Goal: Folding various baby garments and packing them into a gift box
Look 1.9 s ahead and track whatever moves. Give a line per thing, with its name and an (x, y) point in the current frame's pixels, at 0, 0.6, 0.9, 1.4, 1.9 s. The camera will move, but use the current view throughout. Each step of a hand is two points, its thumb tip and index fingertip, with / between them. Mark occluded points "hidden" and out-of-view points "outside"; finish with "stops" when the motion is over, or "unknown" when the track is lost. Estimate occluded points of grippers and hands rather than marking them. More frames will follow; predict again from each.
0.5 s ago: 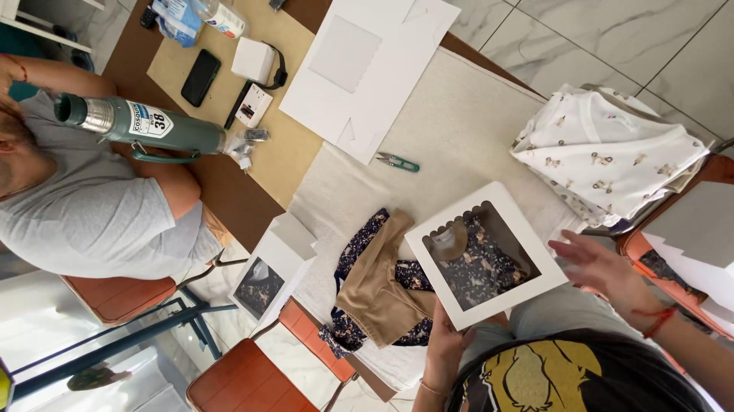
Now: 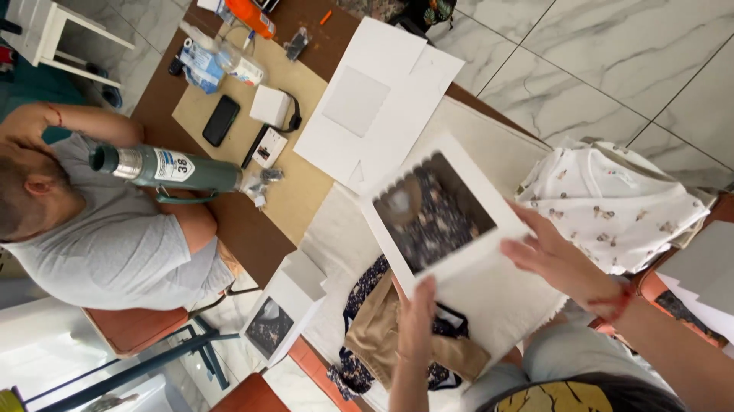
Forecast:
white gift box with scalloped window: (438, 214) (442, 140) stops
left hand: (431, 275)/(394, 279) (447, 188)/(426, 184) (445, 228)/(429, 215) (567, 329)/(569, 322) (635, 403)/(644, 366)
right hand: (504, 242)/(506, 203) (499, 143)/(501, 120) (509, 229)/(500, 207) outside outside

